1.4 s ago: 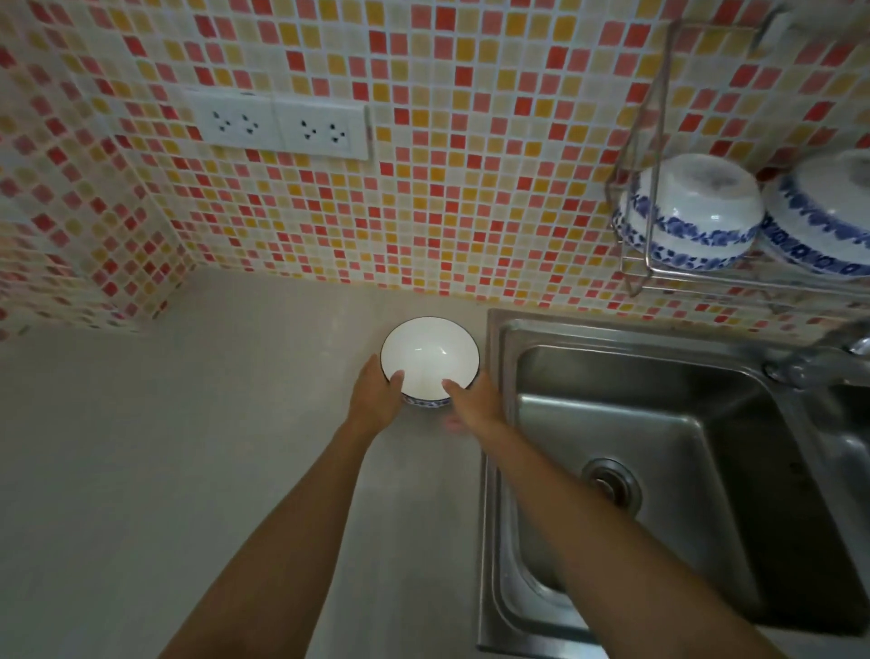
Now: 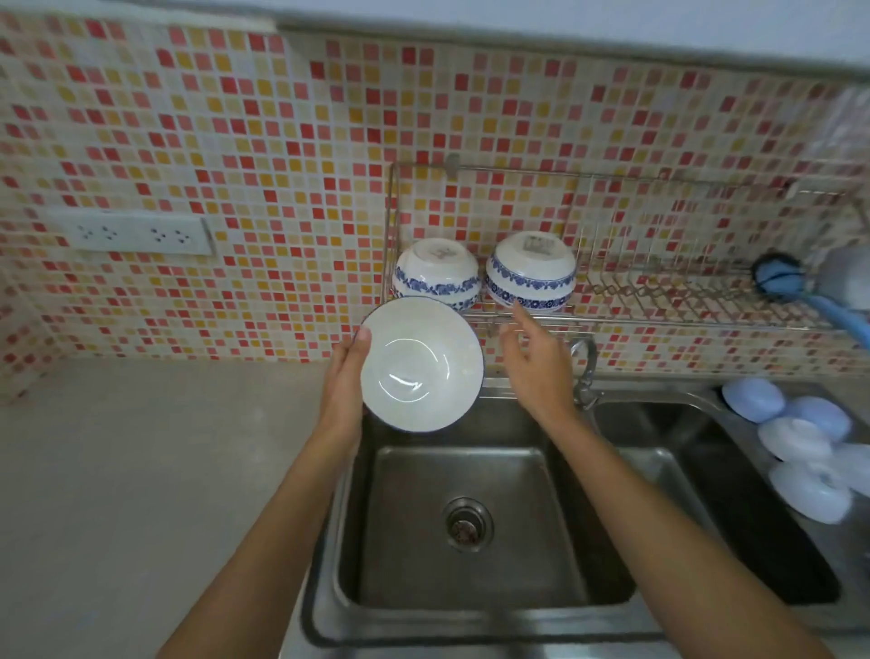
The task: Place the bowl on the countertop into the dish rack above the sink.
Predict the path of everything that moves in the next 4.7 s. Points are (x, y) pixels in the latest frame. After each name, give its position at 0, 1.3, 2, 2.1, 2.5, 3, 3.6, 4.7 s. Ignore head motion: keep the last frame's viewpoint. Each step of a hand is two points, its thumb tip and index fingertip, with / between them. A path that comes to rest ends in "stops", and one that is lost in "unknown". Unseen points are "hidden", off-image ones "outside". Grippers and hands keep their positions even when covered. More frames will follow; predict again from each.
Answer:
white bowl with blue floral pattern: (420, 364) (458, 203) (450, 254) (450, 255) (447, 257) stops
left hand: (368, 325)/(372, 321) (482, 214)/(457, 182) (484, 274)/(465, 241) (483, 280)/(465, 241) (474, 291)/(468, 244) (468, 307)/(468, 255) (462, 279)/(429, 242) (409, 347)/(430, 295)
right hand: (504, 327)/(517, 297) (523, 310)/(525, 296) (523, 311)/(526, 295) (523, 310)/(526, 294) (522, 310)/(527, 296) (523, 311)/(527, 297) (521, 311)/(526, 300) (517, 341)/(536, 311)

